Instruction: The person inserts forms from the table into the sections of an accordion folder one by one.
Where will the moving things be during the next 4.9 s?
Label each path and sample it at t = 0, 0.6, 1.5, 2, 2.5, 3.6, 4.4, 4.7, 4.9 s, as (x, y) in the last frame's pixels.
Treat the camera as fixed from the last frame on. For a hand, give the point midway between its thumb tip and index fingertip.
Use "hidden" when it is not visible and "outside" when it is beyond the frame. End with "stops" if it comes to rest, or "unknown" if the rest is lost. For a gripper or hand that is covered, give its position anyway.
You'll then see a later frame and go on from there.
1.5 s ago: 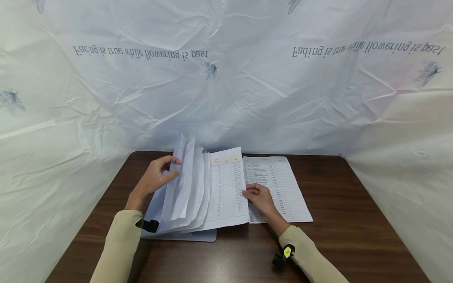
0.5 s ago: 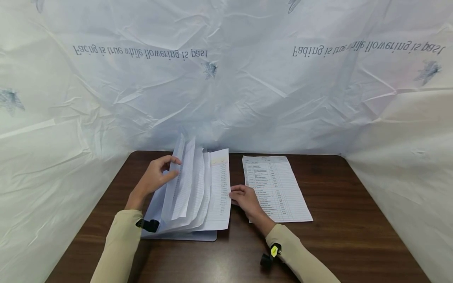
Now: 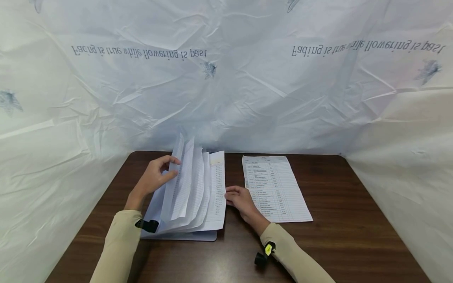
right hand: (225, 194) (219, 194) (211, 197) (216, 194) (238, 183) (295, 183) (299, 190) stops

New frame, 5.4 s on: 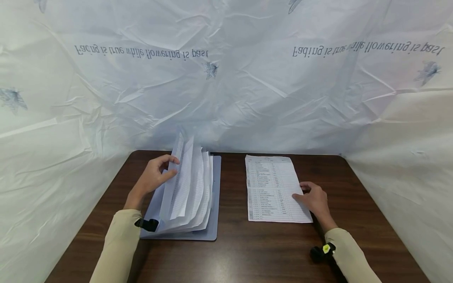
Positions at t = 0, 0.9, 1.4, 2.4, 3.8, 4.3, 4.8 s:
white form with printed table: (275, 187) (275, 188) (275, 187) (274, 181) (249, 184) (243, 186) (240, 187)
right hand: (301, 192) (303, 193) (302, 190) (303, 186) (275, 190) (268, 191) (266, 191)

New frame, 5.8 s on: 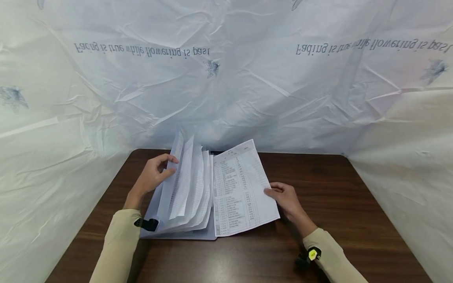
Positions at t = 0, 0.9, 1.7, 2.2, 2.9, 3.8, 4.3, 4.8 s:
white form with printed table: (241, 189) (240, 184) (239, 184) (238, 184) (240, 180) (235, 188) (232, 186) (229, 187)
right hand: (267, 190) (266, 188) (265, 188) (265, 187) (265, 186) (260, 192) (257, 192) (254, 192)

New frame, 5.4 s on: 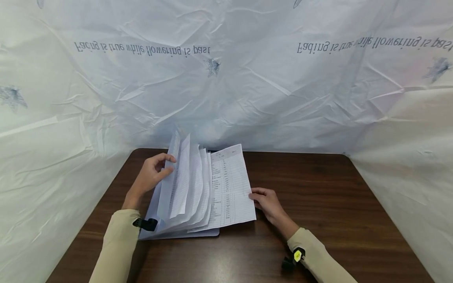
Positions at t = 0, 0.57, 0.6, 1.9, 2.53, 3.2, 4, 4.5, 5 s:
white form with printed table: (225, 189) (223, 189) (223, 189) (219, 191) (216, 192) (217, 192) (216, 194) stops
right hand: (250, 194) (244, 195) (243, 195) (228, 198) (221, 199) (221, 200) (218, 201) (218, 203) (213, 203)

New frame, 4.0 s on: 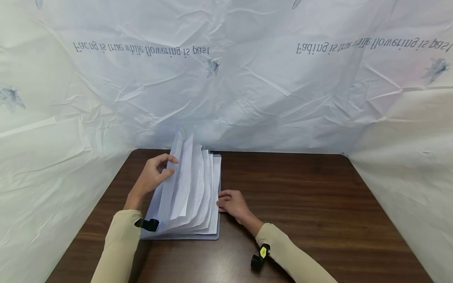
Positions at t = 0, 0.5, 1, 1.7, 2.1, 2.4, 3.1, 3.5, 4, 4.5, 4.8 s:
left hand: (174, 167) (175, 167) (175, 168) (177, 167) (180, 167) (182, 168) (186, 170) (191, 172) (197, 176) (207, 180) (211, 184)
right hand: (217, 201) (217, 203) (213, 203) (214, 202) (216, 201) (219, 198) (221, 204) (219, 212) stops

